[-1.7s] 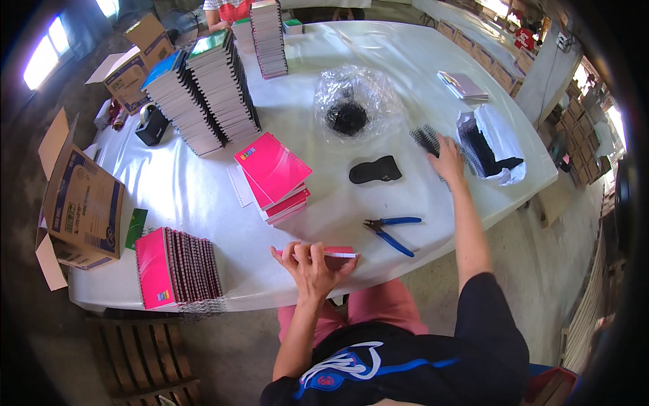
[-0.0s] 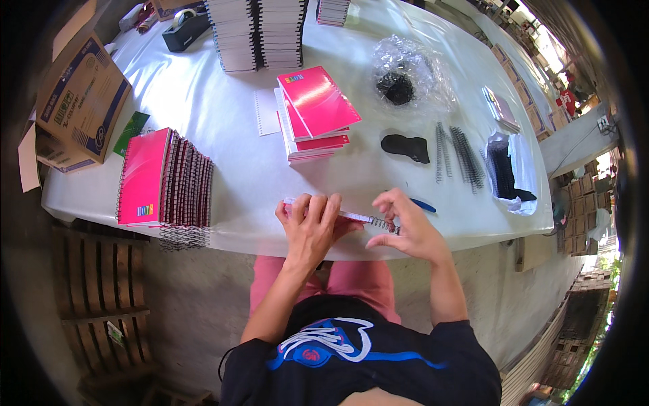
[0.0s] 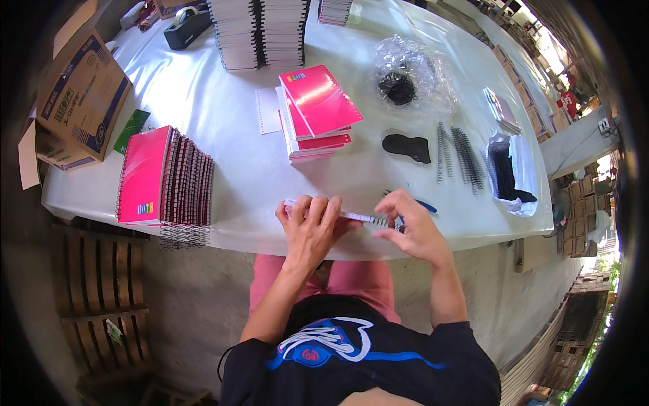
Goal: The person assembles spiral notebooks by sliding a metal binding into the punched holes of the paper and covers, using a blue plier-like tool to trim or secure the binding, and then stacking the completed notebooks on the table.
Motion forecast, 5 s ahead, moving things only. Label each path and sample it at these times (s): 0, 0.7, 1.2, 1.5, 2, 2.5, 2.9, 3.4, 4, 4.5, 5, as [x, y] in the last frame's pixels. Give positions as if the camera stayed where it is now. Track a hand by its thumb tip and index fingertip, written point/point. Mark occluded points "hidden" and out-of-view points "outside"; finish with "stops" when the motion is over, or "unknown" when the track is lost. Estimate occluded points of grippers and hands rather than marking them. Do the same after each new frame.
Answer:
pink notebook: [330, 214] [337, 223] [337, 226] [334, 220] [327, 211] [343, 219] [345, 209] [338, 194] [339, 198] [331, 196] [299, 232]
black spiral binding coil: [385, 222] [392, 237] [394, 241] [382, 234] [387, 234] [357, 218] [353, 203] [342, 182] [348, 192] [338, 191] [301, 209]
black rubber pad: [407, 147] [420, 183] [372, 224] [374, 202] [365, 224] [353, 168] [379, 165] stops
blue-handled pliers: [420, 205] [420, 205] [420, 205] [420, 205] [420, 205] [420, 205] [404, 212] [430, 216] [360, 233] [360, 246] [414, 209]
left hand: [354, 223]/[335, 206] [361, 232]/[328, 217] [361, 235]/[330, 218] [357, 229]/[328, 211] [352, 226]/[307, 192] [349, 220]/[311, 189] [335, 208]/[321, 195] [324, 199]/[316, 182] [334, 211]/[309, 179] [329, 208]/[291, 195] [227, 253]/[217, 231]
right hand: [376, 225]/[378, 211] [407, 195]/[407, 184] [378, 222]/[372, 215] [370, 209]/[363, 200] [351, 203]/[344, 196] [369, 177]/[364, 163] [390, 224]/[408, 196] [413, 227]/[426, 203] [354, 250]/[348, 219] [362, 259]/[360, 224] [352, 228]/[363, 169]

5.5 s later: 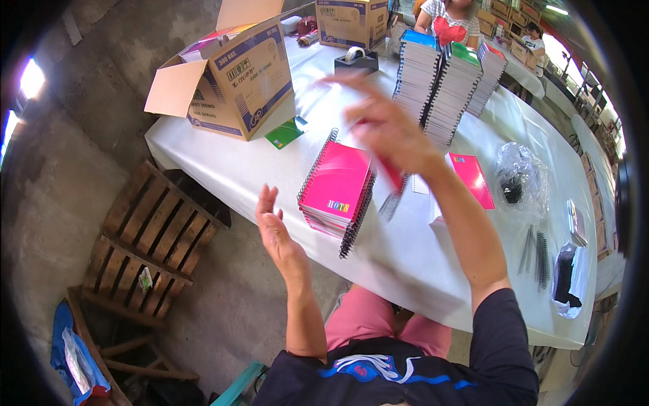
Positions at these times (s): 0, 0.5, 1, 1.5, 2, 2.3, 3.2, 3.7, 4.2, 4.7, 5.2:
pink notebook: [385, 164] [338, 182] stops
pink notebook: [473, 181] [473, 181] [473, 181] [490, 185] [435, 269] [435, 265] [436, 265] [436, 266] [439, 270] stops
black spiral binding coil: [390, 201] [313, 167] [316, 162] [316, 167] stops
black spiral binding coil: [525, 251] [525, 251] [525, 251] [525, 251] [525, 251] [519, 240] [474, 273] [482, 277] [474, 294] [463, 288] [470, 288]
black rubber pad: [484, 245] [484, 245] [484, 245] [484, 245] [484, 245] [484, 245] [484, 245] [484, 245] [481, 237] [475, 295] [469, 259]
left hand: [267, 214]/[264, 187] [310, 194]/[302, 177] [282, 186]/[304, 170] [440, 329]/[447, 298] [455, 283]/[445, 262] [453, 272]/[445, 260] [453, 276]/[445, 264] [449, 278]/[451, 255] [455, 284]/[442, 266] [454, 287]/[438, 269] [452, 286]/[442, 262]
right hand: [354, 143]/[322, 98] [368, 147]/[359, 139] [358, 153]/[354, 141] [494, 201]/[503, 200] [507, 254]/[514, 243] [519, 248]/[524, 244] [473, 269]/[465, 267] [475, 278]/[475, 263] [489, 251]/[489, 238] [471, 280]/[469, 273] [471, 270]/[467, 261]

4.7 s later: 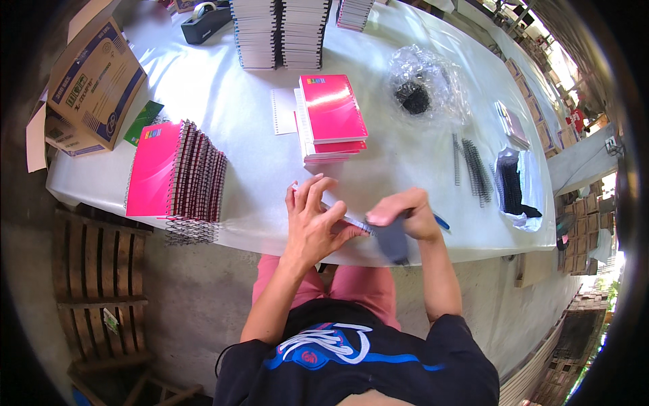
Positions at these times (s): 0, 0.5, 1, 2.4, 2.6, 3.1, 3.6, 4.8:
pink notebook: [339, 218] [343, 215] [351, 220] [352, 192] [348, 187] [332, 197] [221, 178] [152, 165]
black spiral binding coil: [373, 232] [383, 230] [377, 229] [359, 192] [358, 189] [337, 182] [186, 168] [131, 161]
black rubber pad: [391, 239] [372, 195] [387, 212] [402, 178] stops
blue-handled pliers: [438, 220] [438, 220] [438, 220] [370, 234] [367, 243] [391, 226] [411, 214] [411, 214]
left hand: [362, 232]/[333, 217] [360, 231]/[336, 208] [366, 232]/[326, 187] [338, 215]/[335, 200] [336, 215]/[335, 201] [295, 207]/[283, 191] [142, 264]/[119, 245] [192, 343]/[162, 292]
right hand: [383, 219]/[376, 212] [381, 205]/[371, 197] [374, 210]/[366, 200] [362, 254]/[362, 226] [359, 260]/[357, 233] [389, 240]/[391, 218] [262, 147]/[270, 97] [345, 119]/[380, 97]

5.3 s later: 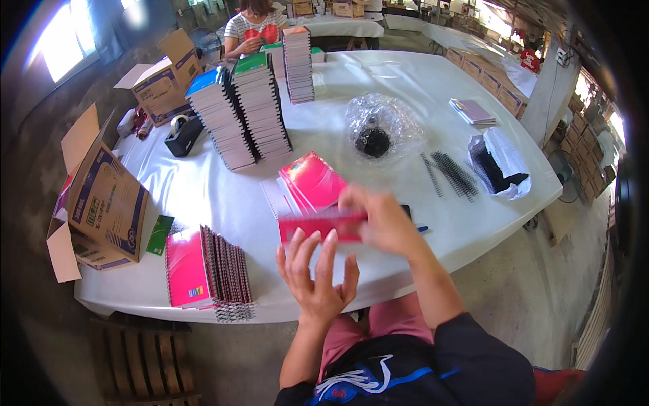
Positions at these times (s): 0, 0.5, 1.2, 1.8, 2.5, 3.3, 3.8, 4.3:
pink notebook: [322, 227] [354, 273] stops
black spiral binding coil: [431, 175] [434, 166] [383, 253] [391, 261] [396, 271] [398, 269] [394, 258] [393, 277]
black rubber pad: [405, 212] [405, 212] [405, 212] [405, 212] [404, 220] [380, 228] [400, 274] [382, 263]
left hand: [349, 256]/[334, 236] [377, 269]/[349, 269] [371, 267]/[352, 267] [373, 268]/[351, 262] [374, 278]/[348, 272] [373, 269]/[348, 266] [371, 274]/[350, 268] [371, 280]/[348, 270]
right hand: [347, 225]/[346, 204] [429, 177]/[437, 167] [389, 258]/[380, 250] [392, 261]/[381, 252] [404, 229]/[395, 219] [395, 243]/[393, 231] [402, 287]/[406, 272] [391, 261]/[383, 257]

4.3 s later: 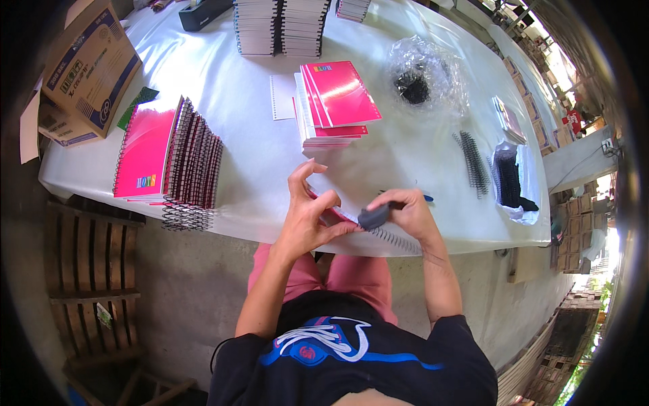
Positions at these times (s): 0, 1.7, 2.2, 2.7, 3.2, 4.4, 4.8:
pink notebook: [337, 213] [342, 216] [345, 214] [339, 184] [338, 191] [309, 225] [215, 52]
black spiral binding coil: [389, 238] [357, 218] [357, 213] [352, 177] [352, 181] [326, 206] [217, 97]
black rubber pad: [377, 214] [337, 182] [423, 157] [430, 170] stops
blue-handled pliers: [422, 198] [422, 198] [422, 198] [435, 199] [355, 229] [410, 199] [410, 199]
left hand: [356, 229]/[335, 207] [353, 231]/[312, 180] [330, 191]/[318, 189] [328, 192]/[317, 177] [328, 201]/[319, 191] [211, 279]/[199, 252] [101, 205]/[103, 180]
right hand: [383, 215]/[378, 208] [339, 189]/[335, 179] [431, 175]/[441, 153] [425, 214]/[431, 194] [352, 251]/[356, 218] [378, 219]/[385, 163] [182, 1]/outside

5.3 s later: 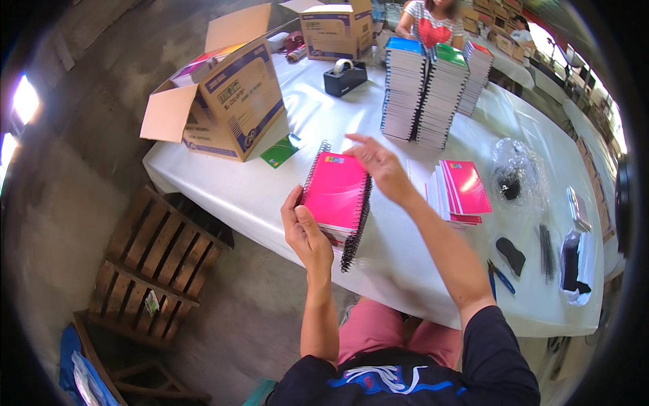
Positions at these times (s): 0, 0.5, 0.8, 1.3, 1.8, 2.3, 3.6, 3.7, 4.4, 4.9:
pink notebook: [467, 187] [463, 187] [468, 208] [447, 277] [449, 274] [443, 279] [447, 284] [448, 285] [450, 282] [451, 280]
black spiral binding coil: hidden hidden hidden hidden [552, 235] [483, 280] [481, 300] [483, 301] [482, 309] [477, 295]
black rubber pad: [510, 255] [510, 255] [510, 255] [510, 255] [510, 255] [510, 255] [507, 250] [510, 248] [469, 296] [474, 265]
left hand: [297, 207]/[301, 188] [278, 349]/[259, 304] [474, 301]/[476, 280] [462, 285]/[449, 270] [458, 281]/[449, 267] [460, 287]/[452, 277] [456, 293]/[447, 272] [457, 296]/[448, 273] [457, 298]/[449, 273] [460, 290]/[447, 261]
right hand: [355, 153]/[346, 138] [467, 201]/[481, 195] [478, 224]/[489, 210] [534, 248]/[547, 231] [555, 245]/[556, 226] [481, 286]/[483, 274] [511, 264]/[510, 247] [516, 263]/[516, 246] [476, 288]/[469, 281] [471, 273]/[468, 266]

